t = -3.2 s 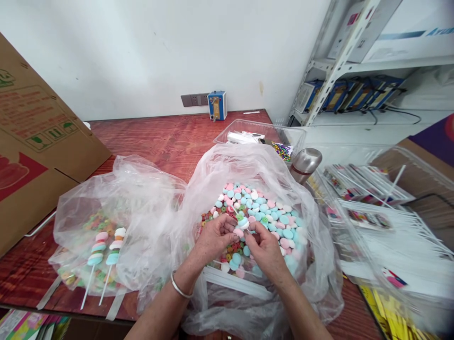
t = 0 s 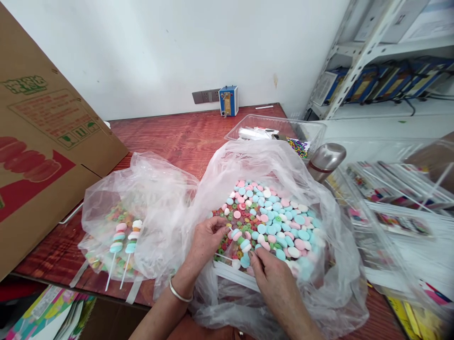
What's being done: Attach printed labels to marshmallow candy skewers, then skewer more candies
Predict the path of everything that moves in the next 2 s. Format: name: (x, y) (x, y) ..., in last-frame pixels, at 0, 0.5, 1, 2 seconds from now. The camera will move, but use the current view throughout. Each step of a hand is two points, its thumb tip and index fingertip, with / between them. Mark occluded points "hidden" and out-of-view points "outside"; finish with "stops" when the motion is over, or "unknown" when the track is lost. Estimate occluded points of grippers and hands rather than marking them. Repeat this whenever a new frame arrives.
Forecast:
marshmallow candy skewer: (245, 246) (247, 250) (252, 255) (256, 254)
pale pink marshmallow: (236, 234) (238, 238) (244, 244) (247, 243)
left hand: (227, 227)/(229, 224) (231, 234)/(232, 229) (236, 239)/(239, 234) (220, 231)/(224, 230)
right hand: (252, 252)/(257, 270) (254, 259)/(256, 275) (259, 266)/(258, 280) (260, 266)/(257, 273)

